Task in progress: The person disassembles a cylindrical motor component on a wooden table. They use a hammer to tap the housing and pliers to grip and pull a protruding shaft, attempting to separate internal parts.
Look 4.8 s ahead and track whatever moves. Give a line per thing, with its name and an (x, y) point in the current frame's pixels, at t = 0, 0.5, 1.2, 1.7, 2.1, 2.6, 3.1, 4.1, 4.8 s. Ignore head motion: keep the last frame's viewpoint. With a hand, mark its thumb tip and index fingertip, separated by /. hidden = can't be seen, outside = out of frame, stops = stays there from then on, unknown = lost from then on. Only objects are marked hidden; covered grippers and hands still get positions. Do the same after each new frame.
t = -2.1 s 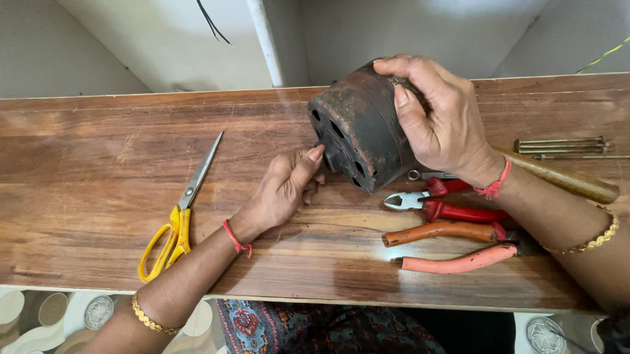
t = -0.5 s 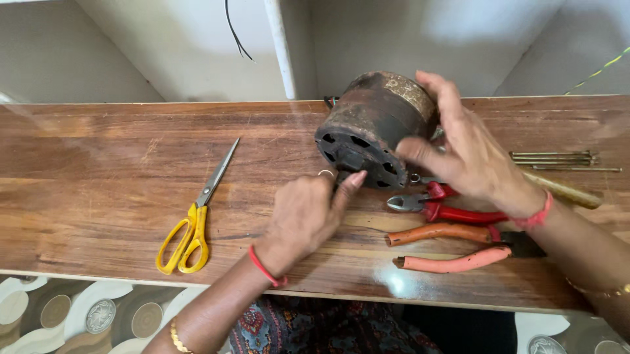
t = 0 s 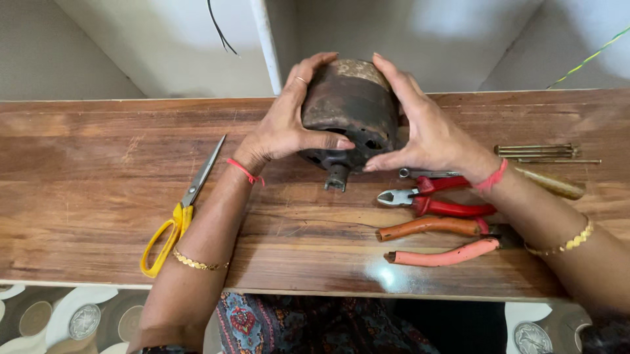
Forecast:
rusty cylindrical motor: (351, 112) (339, 99) (336, 104) (338, 103) stops
left hand: (348, 151)/(333, 54) (354, 128)/(296, 56) (341, 140)/(303, 57) (343, 135)/(318, 64) (345, 135)/(310, 65) (348, 132)/(310, 63) stops
right hand: (369, 172)/(378, 55) (380, 129)/(358, 45) (367, 161)/(381, 164) (367, 163)/(385, 159) (380, 161)/(390, 143) (373, 158)/(397, 163) (385, 159)/(401, 146) (377, 152)/(403, 159) (417, 160)/(418, 151)

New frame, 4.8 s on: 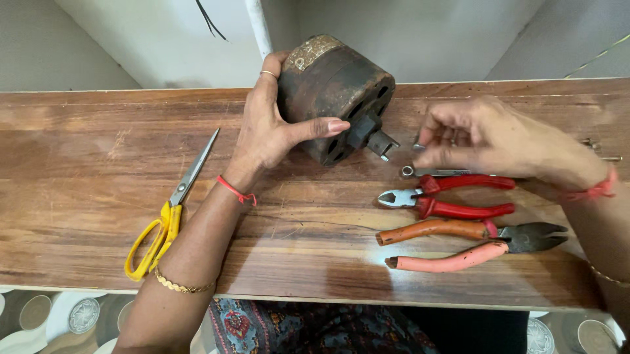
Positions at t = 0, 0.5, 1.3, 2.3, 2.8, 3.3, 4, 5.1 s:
red-handled cutting pliers: (443, 197) (431, 201) (471, 174) (457, 160) (456, 162) (457, 163) (460, 163) (446, 175)
right hand: (420, 164)/(421, 153) (480, 228)/(453, 194) (487, 218)/(481, 169) (469, 182)/(468, 160) (468, 183)/(467, 161) (465, 185)/(465, 158) (476, 200)/(476, 160) (464, 212)/(473, 189)

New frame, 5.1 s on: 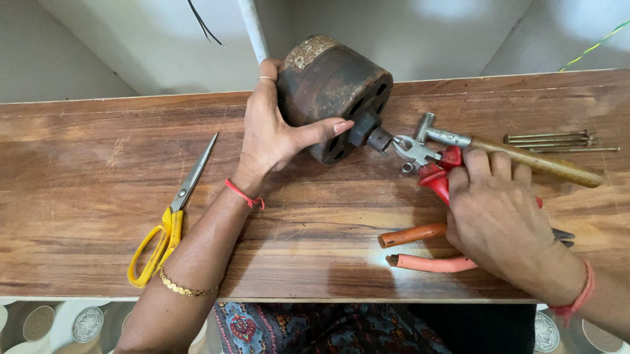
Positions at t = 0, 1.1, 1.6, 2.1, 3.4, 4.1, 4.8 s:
rusty cylindrical motor: (334, 96) (332, 98) (332, 99) (332, 100) (326, 107) stops
red-handled cutting pliers: (443, 170) (473, 157) (457, 158) (449, 151) (442, 153) (443, 146) (445, 167)
left hand: (347, 126)/(297, 72) (344, 128)/(297, 76) (337, 134)/(295, 65) (296, 97)/(295, 64) (306, 83)/(300, 71) (313, 79)/(307, 75) (313, 78)/(304, 77)
right hand: (462, 206)/(470, 183) (503, 180)/(481, 172) (487, 178)/(465, 186) (476, 168)/(455, 171) (450, 175)/(434, 146) (446, 174)/(467, 155) (462, 195)/(448, 153)

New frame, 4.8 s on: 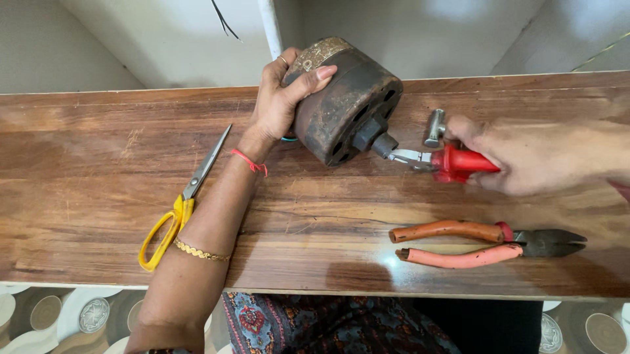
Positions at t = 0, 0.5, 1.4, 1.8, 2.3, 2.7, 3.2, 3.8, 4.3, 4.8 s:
red-handled cutting pliers: (457, 163) (460, 182) (422, 179) stops
left hand: (329, 71)/(319, 70) (323, 72)/(316, 67) (321, 87)/(314, 66) (333, 87)/(324, 74) (330, 86)/(325, 76) (331, 87)/(324, 75) (329, 87)/(325, 74) stops
right hand: (472, 191)/(459, 150) (469, 201)/(456, 183) (377, 148)/(388, 166) (374, 160)/(399, 148) (378, 159)/(403, 163) (383, 163)/(409, 146) (395, 158)/(400, 157) (397, 153)/(400, 152) (403, 148)/(400, 149) (389, 152)/(396, 156)

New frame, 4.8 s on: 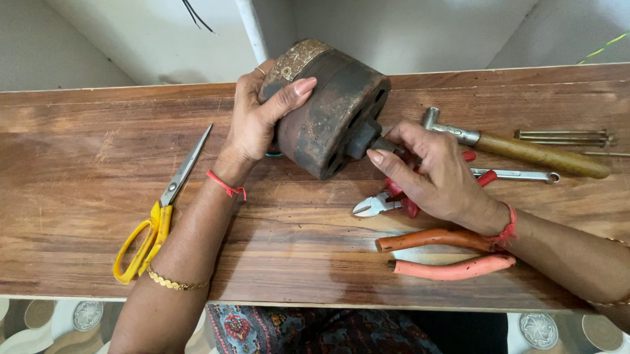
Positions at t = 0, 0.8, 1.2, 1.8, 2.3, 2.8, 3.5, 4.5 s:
left hand: (309, 85)/(308, 66) (309, 87)/(307, 71) (309, 86)/(309, 71) (304, 84)/(305, 67) (290, 79)/(298, 65) (221, 47)/(259, 41) (224, 96)/(212, 79) (219, 133)/(201, 103)
right hand: (380, 157)/(388, 161) (400, 146)/(392, 163) (390, 156)/(394, 164) (401, 151)/(400, 166) (462, 88)/(409, 121) (438, 89)/(436, 106) (408, 124)/(426, 122) (409, 124)/(419, 121)

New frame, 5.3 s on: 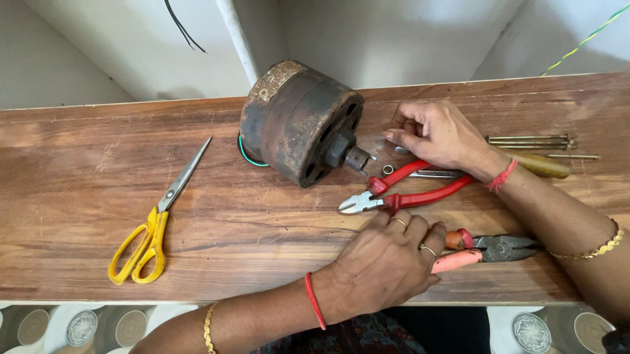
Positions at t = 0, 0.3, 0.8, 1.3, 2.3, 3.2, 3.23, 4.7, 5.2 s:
rusty cylindrical motor: (302, 122) (302, 122) (302, 122) (302, 122) (302, 122) (302, 122) (302, 122) (306, 139) (311, 138)
red-handled cutting pliers: (404, 189) (404, 189) (398, 189) (429, 202) (278, 128) (326, 162) (331, 169) (436, 93) (440, 88)
orange-handled combination pliers: (457, 250) (426, 246) (367, 242) (364, 248) stops
left hand: (439, 268)/(437, 226) (410, 274)/(419, 222) (356, 279)/(360, 226) (413, 227)/(418, 170) (320, 118)/(290, 88) (366, 144)/(351, 116) (367, 149)/(358, 122) (344, 78)/(321, 77) (346, 79)/(325, 81)
right hand: (388, 136)/(396, 134) (390, 136)/(397, 134) (408, 180)/(392, 157) (435, 187)/(431, 171) (396, 160)/(408, 144) (398, 159)/(404, 142) (399, 159)/(404, 142) (421, 97)/(487, 27) (431, 87)/(477, 36)

